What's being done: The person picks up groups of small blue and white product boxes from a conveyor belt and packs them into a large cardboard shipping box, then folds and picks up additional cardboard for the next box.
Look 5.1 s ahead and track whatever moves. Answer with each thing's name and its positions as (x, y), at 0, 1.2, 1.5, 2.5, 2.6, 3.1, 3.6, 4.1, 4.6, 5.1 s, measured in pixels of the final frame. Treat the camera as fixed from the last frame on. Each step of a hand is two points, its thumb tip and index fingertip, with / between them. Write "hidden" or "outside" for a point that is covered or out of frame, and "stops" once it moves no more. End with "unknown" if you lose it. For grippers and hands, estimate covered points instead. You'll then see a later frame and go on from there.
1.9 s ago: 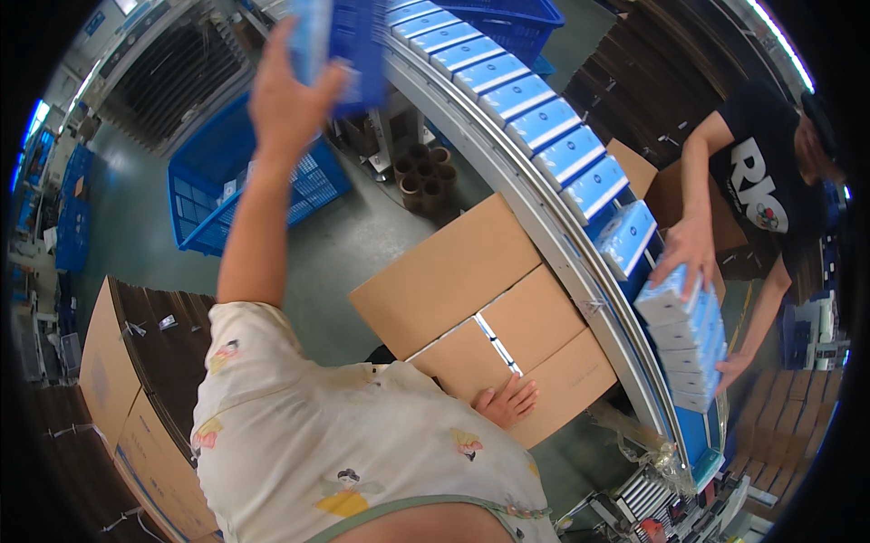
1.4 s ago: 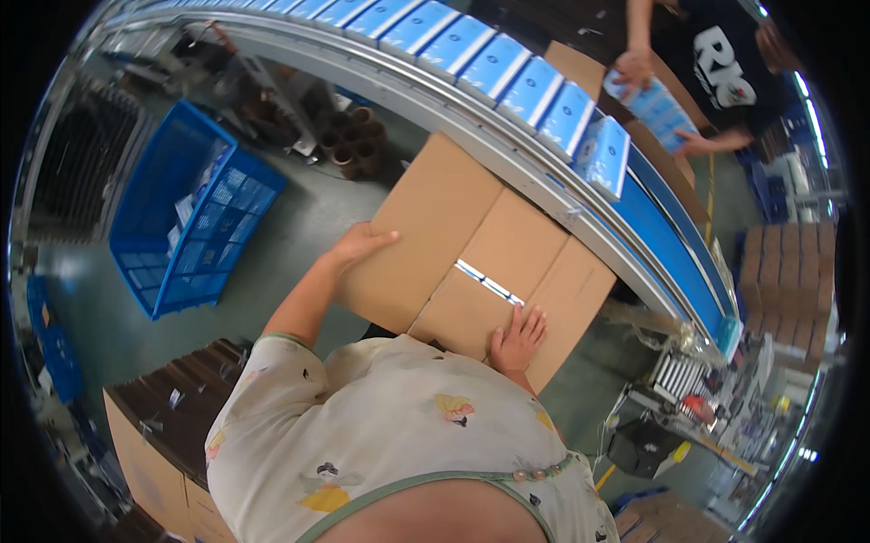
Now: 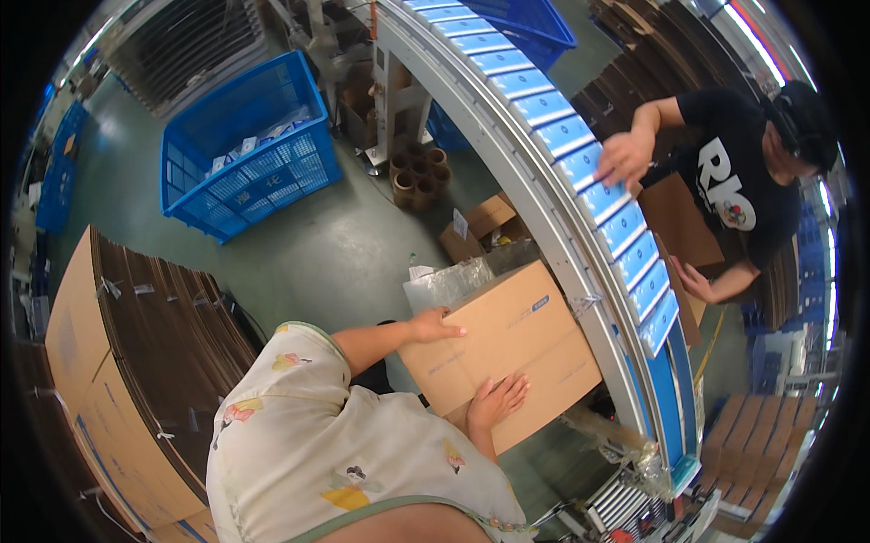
brown cardboard shipping box: (500, 353) (507, 397) (509, 401) (502, 405) (502, 407) (507, 437) (515, 431) (513, 412) (524, 418) (512, 412)
left hand: (464, 333)/(445, 311) (544, 335)/(534, 319) (547, 341)/(539, 325) (498, 414)/(509, 409) (496, 412)/(507, 411) (523, 401)/(533, 405) (515, 415)/(541, 421) (526, 408)/(518, 398) (535, 369)/(535, 349) (556, 364)/(548, 353)
right hand: (488, 382)/(514, 374) (527, 416)/(549, 404) (534, 434)/(558, 426) (513, 437)/(521, 429) (518, 441)/(521, 442) (528, 511)/(539, 511) (526, 485)/(553, 484) (492, 473)/(498, 464) (523, 472)/(533, 470) (527, 482)/(520, 480)

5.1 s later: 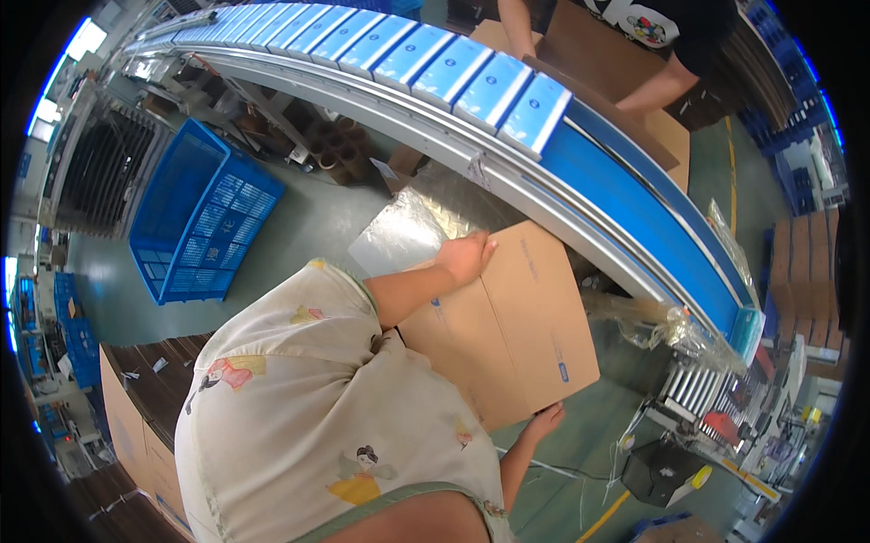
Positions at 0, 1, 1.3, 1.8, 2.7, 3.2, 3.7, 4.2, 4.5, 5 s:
brown cardboard shipping box: (498, 323) (482, 322) (489, 317) (490, 316) (507, 315) (520, 387) stops
blue and white tissue pack: hidden (526, 3) (618, 5) (632, 25) (668, 21) (636, 348) (609, 343) (591, 332) (568, 375) (694, 241)
left hand: (494, 244)/(485, 237) (479, 258)/(476, 239) (639, 26)/outside (644, 26)/outside (675, 62)/(718, 10) (671, 363)/(693, 292) (615, 334)/(635, 310) (586, 306)/(610, 277) (532, 382)/(611, 365) (490, 242)/(496, 189)
right hand: (555, 400)/(549, 399) (548, 398)/(549, 391) (544, 350)/(568, 343) (541, 352)/(568, 347) (570, 346)/(617, 343) (589, 347)/(687, 330) (553, 339)/(649, 316) (530, 325)/(630, 298) (531, 400)/(607, 331) (667, 262)/(694, 259)

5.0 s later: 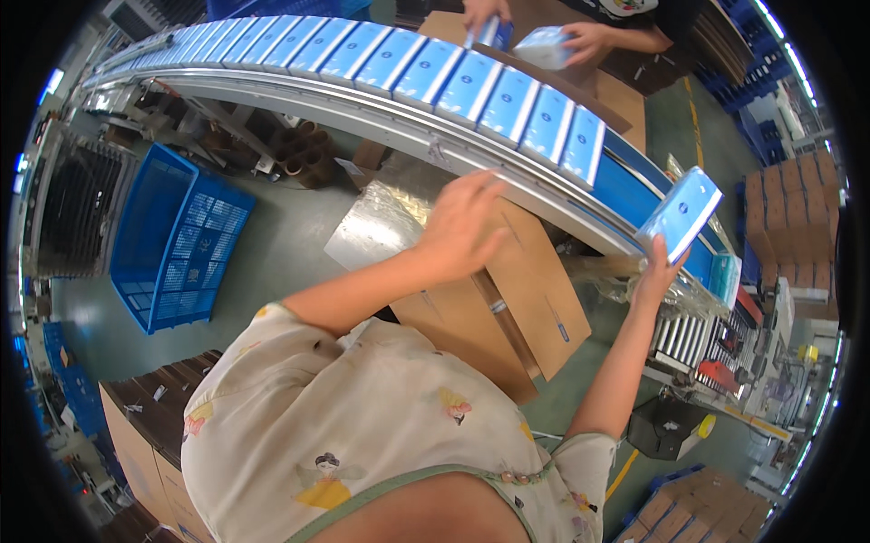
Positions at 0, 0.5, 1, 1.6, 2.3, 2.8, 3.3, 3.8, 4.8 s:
brown cardboard shipping box: (492, 301) (471, 289) (449, 283) (490, 340) (628, 397) (703, 295) (716, 296) hidden hidden
blue and white tissue pack: (678, 217) (613, 170) (613, 170) hidden hidden hidden hidden hidden hidden
brown cardboard shipping box: (147, 475) (147, 475) (147, 475) (147, 475) (147, 475) (147, 475) (147, 475) (147, 475) outside
left hand: (502, 238)/(505, 190) (444, 226)/(441, 205) (415, 193)/(410, 195) (464, 258)/(448, 263) (679, 339)/(664, 315) (701, 262)/(689, 251) (709, 273)/(701, 256) (641, 404)/(632, 402) outside
right hand: (655, 237)/(678, 230) (534, 275)/(558, 247) (508, 346)/(511, 340) (522, 403)/(524, 399) (622, 446)/(620, 444) (722, 326)/(722, 319) (730, 308)/(736, 295) (668, 288)/(664, 272) (306, 515)/(274, 520)

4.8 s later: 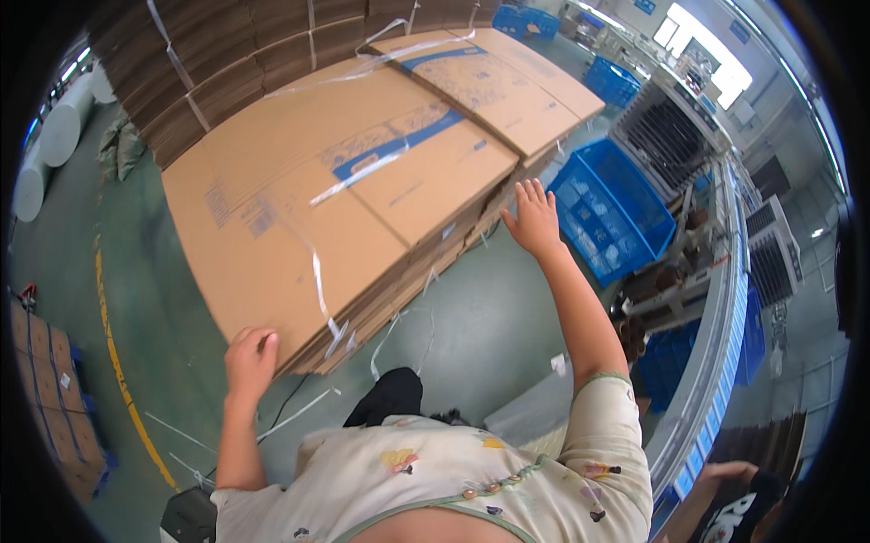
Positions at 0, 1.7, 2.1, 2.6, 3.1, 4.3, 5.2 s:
brown cardboard shipping box: (367, 176) (675, 320) (634, 397) (646, 388) (613, 430) (513, 475) (550, 460)
left hand: (274, 340)/(272, 337) (741, 187)/(764, 153) (689, 362)/(693, 352) (721, 344)/(722, 351) (604, 419)/(606, 448) (573, 377)/(566, 390) (602, 408)/(627, 406)
right hand: (502, 212)/(518, 183) (666, 505)/(668, 516) (626, 497)/(655, 512) (639, 426)/(617, 443) (588, 393)/(584, 393) outside (523, 520)/(511, 531)

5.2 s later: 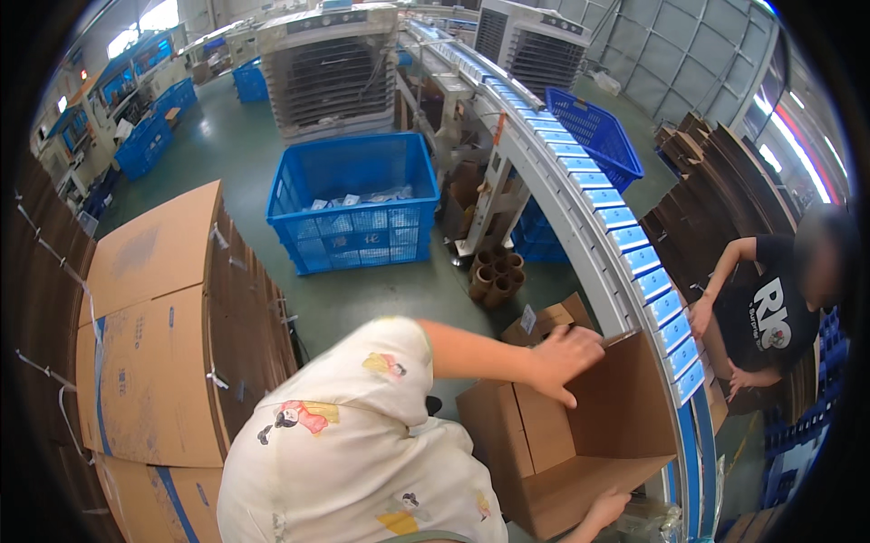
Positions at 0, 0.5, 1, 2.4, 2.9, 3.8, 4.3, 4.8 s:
brown cardboard shipping box: (571, 434) (552, 435) (537, 417) (569, 393) stops
row of five blue and white tissue packs: hidden hidden (664, 345) (679, 400) (680, 380) (527, 415) stops
row of five blue and white tissue packs: hidden hidden hidden hidden hidden (666, 342) (680, 381) (502, 420)
left hand: (559, 396)/(576, 359) (515, 371)/(517, 351) (515, 349)/(525, 334) (677, 372)/(663, 340) (653, 372)/(656, 313) (657, 312)/(644, 285) (685, 333)/(682, 307) (520, 398)/(507, 389)
right hand: (612, 487)/(615, 493) (597, 526)/(589, 529) (482, 498)/(516, 471) (691, 438)/(700, 437) (675, 484)/(707, 486) (675, 387)/(679, 396) (702, 435)/(726, 435) (526, 431)/(529, 438)

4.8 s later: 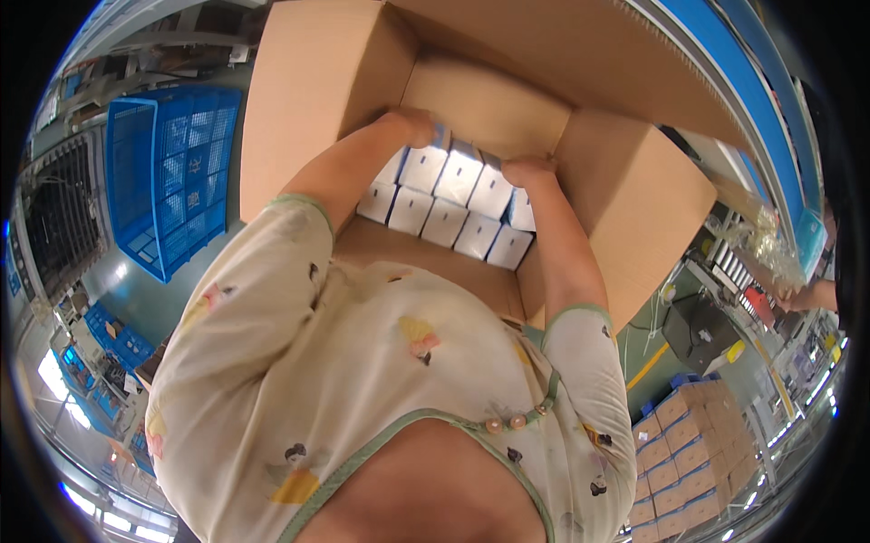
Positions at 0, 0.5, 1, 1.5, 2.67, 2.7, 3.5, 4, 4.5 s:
row of five blue and white tissue packs: hidden outside outside (716, 140) (485, 131) stops
row of five blue and white tissue packs: hidden hidden hidden hidden outside outside outside (532, 133) (507, 91)
right hand: (498, 159)/(515, 152) (636, 126)/(605, 103) outside (811, 217)/(830, 207) (537, 104)/(528, 85) (546, 109)/(534, 87) unknown

